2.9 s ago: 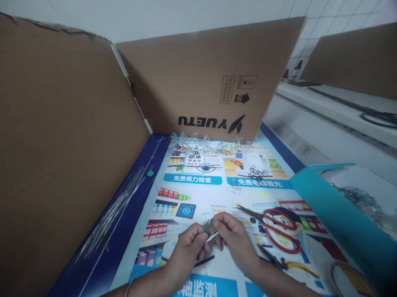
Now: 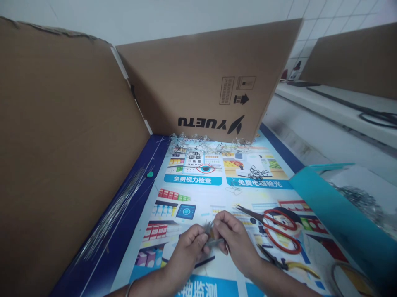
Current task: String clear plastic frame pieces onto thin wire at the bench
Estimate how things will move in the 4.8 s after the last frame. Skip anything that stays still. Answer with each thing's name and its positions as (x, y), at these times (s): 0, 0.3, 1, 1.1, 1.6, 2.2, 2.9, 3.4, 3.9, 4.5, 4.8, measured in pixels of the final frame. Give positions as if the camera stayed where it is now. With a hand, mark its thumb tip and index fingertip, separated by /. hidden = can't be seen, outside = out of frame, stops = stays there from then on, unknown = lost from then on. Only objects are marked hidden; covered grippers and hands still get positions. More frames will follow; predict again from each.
right hand: (215, 220)/(218, 228) (215, 222)/(215, 226) (215, 222)/(215, 226) (214, 222)/(215, 226) (215, 221)/(216, 226) (215, 222)/(217, 229) (216, 224)/(219, 234) (214, 224)/(217, 231) (215, 226)/(217, 233) (217, 230)/(216, 233) (216, 224)/(216, 231)

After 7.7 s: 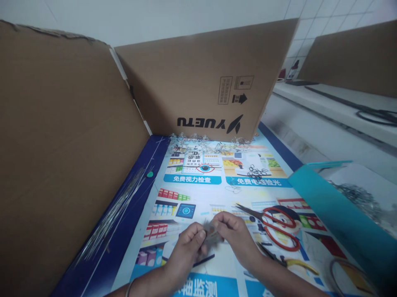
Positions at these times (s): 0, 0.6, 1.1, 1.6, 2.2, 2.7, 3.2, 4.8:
left hand: (205, 228)/(204, 242) (206, 230)/(204, 240) (208, 231)/(204, 241) (205, 229)/(203, 239) (207, 230)/(204, 240) (208, 232)/(205, 242) (209, 233)/(206, 243) (202, 231)/(206, 232)
right hand: (214, 222)/(215, 229) (215, 222)/(216, 228) (214, 223)/(216, 229) (215, 224)/(217, 230) (214, 225)/(217, 231) (215, 224)/(216, 232) (214, 223)/(217, 231) (208, 230)/(209, 233)

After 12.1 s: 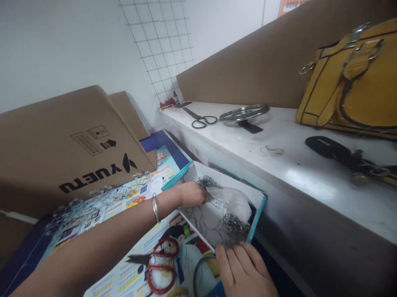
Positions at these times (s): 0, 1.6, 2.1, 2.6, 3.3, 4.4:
left hand: (201, 201)/(197, 204) (199, 189)/(196, 187) (169, 207)/(172, 209) (176, 221)/(179, 229) (171, 229)/(176, 234) (174, 233)/(182, 241)

